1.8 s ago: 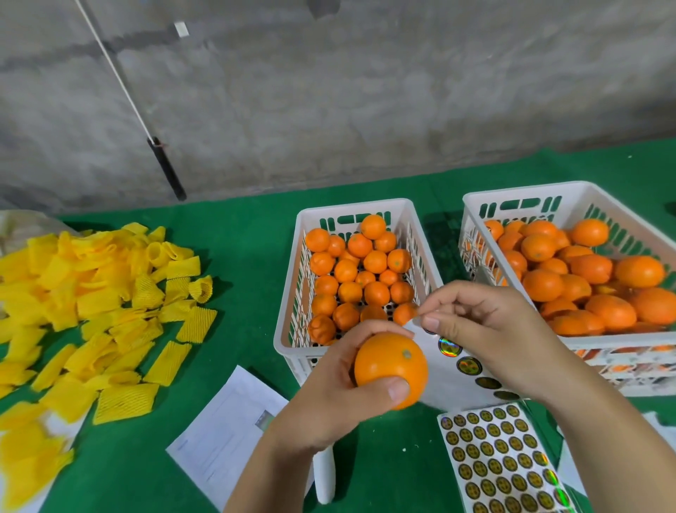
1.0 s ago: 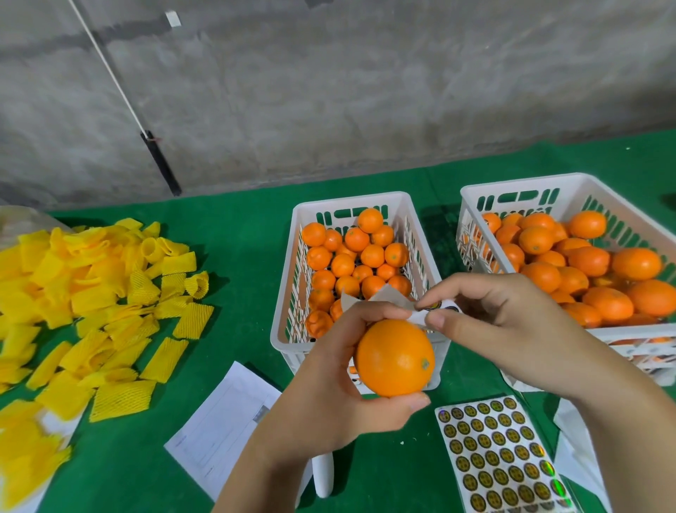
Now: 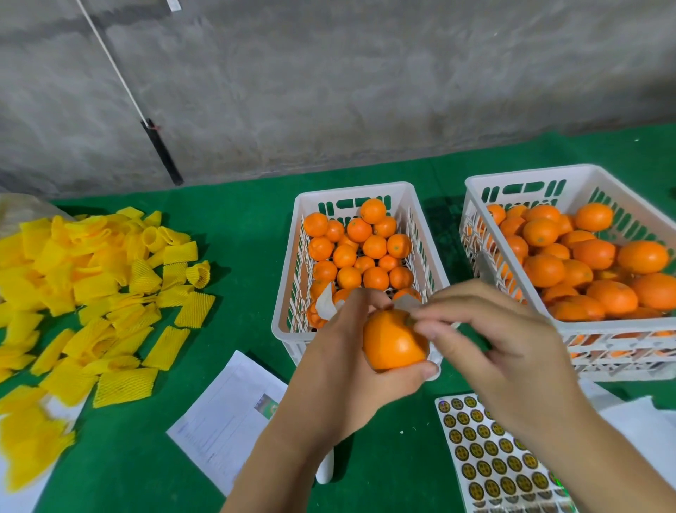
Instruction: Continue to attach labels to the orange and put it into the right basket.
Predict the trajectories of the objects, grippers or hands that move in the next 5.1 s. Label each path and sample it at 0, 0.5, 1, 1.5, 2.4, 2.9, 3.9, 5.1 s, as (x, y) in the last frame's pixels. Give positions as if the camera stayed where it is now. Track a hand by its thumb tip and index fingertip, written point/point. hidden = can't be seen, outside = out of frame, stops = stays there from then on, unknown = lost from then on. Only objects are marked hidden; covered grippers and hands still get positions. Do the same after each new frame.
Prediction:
white sticker backing sheet: (330, 304) (323, 318) (329, 318) (395, 309) (400, 266) (382, 274) (396, 317) (398, 267)
orange: (395, 340) (397, 324) (397, 325) (523, 276) (538, 281) stops
orange: hidden hidden hidden hidden (338, 327) (339, 325) (343, 318) (410, 317)
left hand: (435, 375)/(396, 310) (421, 348)/(408, 299) (438, 362)/(409, 291) (370, 312)/(365, 284) (328, 281)/(329, 277) (349, 309)/(337, 306) (345, 325)/(359, 299) (418, 360)/(392, 240)
right hand: (420, 326)/(411, 312) (395, 329)/(403, 302) (392, 325)/(395, 302) (512, 264)/(529, 249) (406, 271)/(408, 270) (388, 283)/(398, 284) (413, 316)/(404, 299) (420, 256)/(404, 254)

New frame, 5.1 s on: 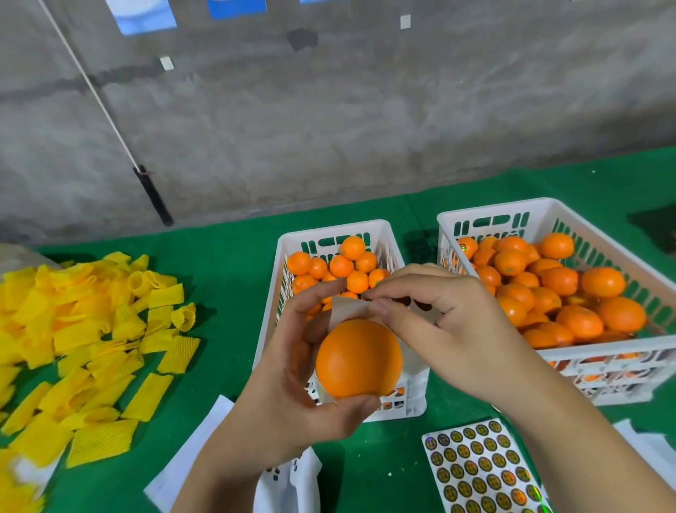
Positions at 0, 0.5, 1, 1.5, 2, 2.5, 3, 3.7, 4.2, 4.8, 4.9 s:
white sticker backing sheet: (354, 311) (352, 296) (330, 288) (335, 376) (333, 387) (357, 376) (359, 342) (340, 311) (360, 257) (356, 272) (350, 282)
orange: (359, 360) (353, 341) (343, 331) (328, 290) (333, 303) (356, 304) (490, 260) (538, 252) stops
orange: (300, 263) (300, 263) (300, 263) (300, 263) (300, 263) (300, 263) (300, 263) (300, 263) (311, 256) (331, 241) (326, 245)
round gold and black sticker: hidden (379, 285) (350, 270) (320, 254) hidden hidden hidden (540, 260) stops
left hand: (375, 399)/(345, 287) (377, 371)/(311, 267) (368, 353)/(301, 263) (280, 252)/(319, 255) (281, 263)/(313, 263) (307, 285)/(332, 280) (330, 306)/(343, 303) (318, 286)/(326, 285) (297, 273)/(307, 249) (337, 248)/(325, 230) (335, 256)/(324, 228)
right hand: (373, 300)/(361, 298) (398, 281)/(385, 273) (377, 355)/(315, 310) (300, 345)/(294, 239) (301, 353)/(296, 256) (334, 339)/(340, 260) (474, 270)/(490, 238) (354, 293)/(365, 265) (367, 251)/(373, 227) (351, 254)/(344, 245) (342, 251)/(338, 242)

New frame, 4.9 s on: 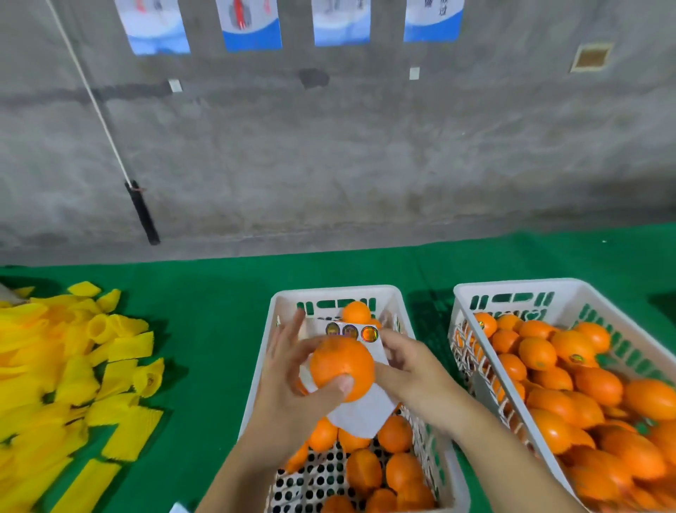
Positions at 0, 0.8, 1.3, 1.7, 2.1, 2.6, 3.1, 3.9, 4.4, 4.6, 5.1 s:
white sticker backing sheet: (364, 402) outside outside outside outside outside (358, 484) (374, 449) (356, 405) (371, 380) (390, 359)
orange: (342, 368) outside outside outside (313, 486) (285, 453) (301, 454) (539, 358) (565, 376) stops
round gold and black sticker: hidden outside outside outside outside outside outside (560, 356) hidden hidden hidden
left hand: (352, 381)/(338, 330) outside unknown
right hand: (357, 357)/(350, 340) outside outside outside outside outside outside/(345, 473) (546, 388)/(566, 342) (382, 406)/(374, 398) (396, 371)/(392, 369) (404, 363)/(403, 361)

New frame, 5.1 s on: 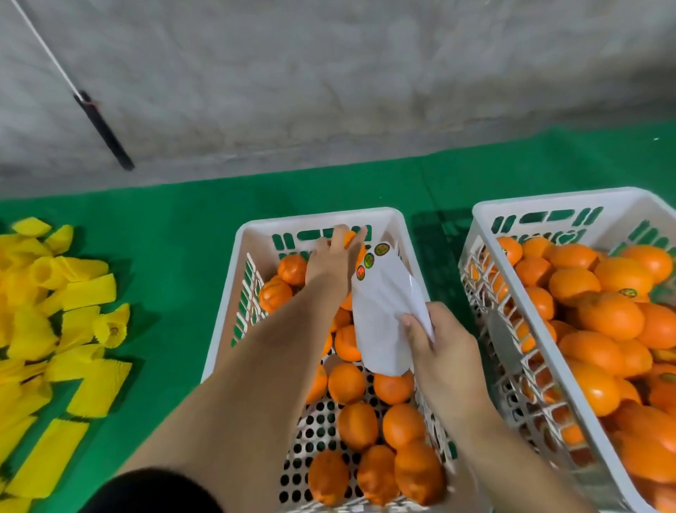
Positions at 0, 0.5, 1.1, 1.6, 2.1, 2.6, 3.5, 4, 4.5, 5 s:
white sticker backing sheet: (388, 309) (374, 320) outside hidden hidden hidden hidden hidden hidden hidden
orange: (352, 248) (304, 277) hidden hidden hidden hidden hidden hidden hidden hidden
left hand: (334, 284)/(362, 227) (313, 278)/(306, 262) unknown
right hand: (407, 315)/(406, 311) (404, 321)/(399, 325) outside unknown

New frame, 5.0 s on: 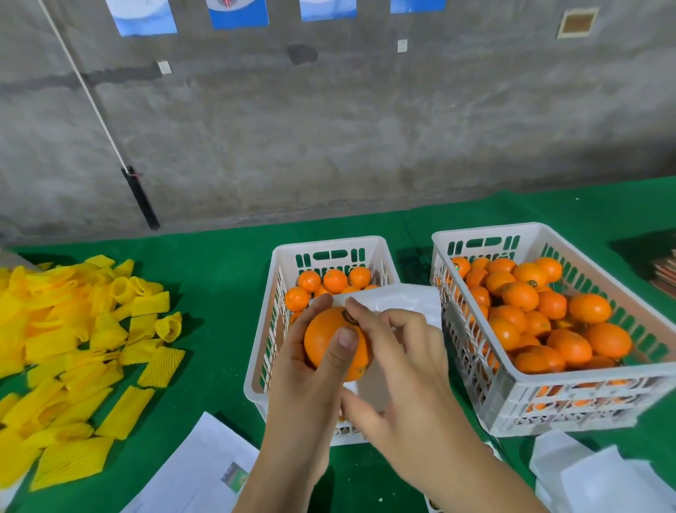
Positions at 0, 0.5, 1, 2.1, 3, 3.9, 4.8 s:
white sticker backing sheet: (401, 307) (382, 338) (389, 317) (360, 274) (369, 318) (377, 382) (391, 379)
orange: (337, 343) (418, 301) (508, 306) hidden (546, 317) stops
orange: (335, 280) (335, 280) (335, 280) hidden (302, 334) (314, 349) (321, 339)
round gold and black sticker: hidden hidden hidden (333, 266) (336, 293) (361, 272) hidden
left hand: (349, 328)/(333, 295) (348, 312)/(345, 291) (351, 306)/(352, 290) (325, 291)/(329, 266) (296, 311)/(295, 302) (372, 408)/(318, 315) (390, 388)/(318, 288)
right hand: (330, 397)/(345, 305) (406, 329)/(419, 283) (488, 297)/(508, 288) (378, 269)/(378, 273) (399, 318)/(389, 308) (361, 297)/(352, 254) (375, 270)/(356, 265)

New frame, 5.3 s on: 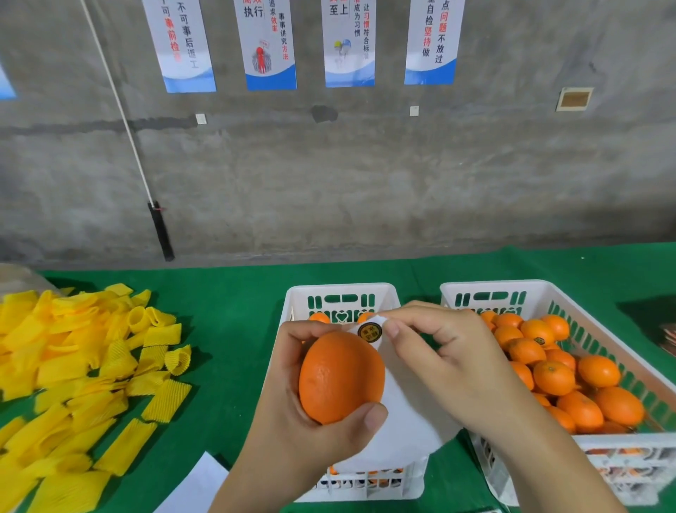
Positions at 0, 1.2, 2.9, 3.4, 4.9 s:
white sticker backing sheet: (401, 418) (370, 402) (395, 452) (373, 420) (387, 365)
orange: (341, 378) (332, 350) (392, 364) (564, 373) (538, 370)
left hand: (400, 419)/(342, 331) (374, 379)/(352, 321) (356, 364)/(367, 353) (346, 384)/(350, 371) (321, 383)/(325, 371)
right hand: (391, 324)/(379, 342) (334, 415)/(336, 311) (391, 400)/(403, 334) (552, 390)/(571, 352) (397, 363)/(401, 347)

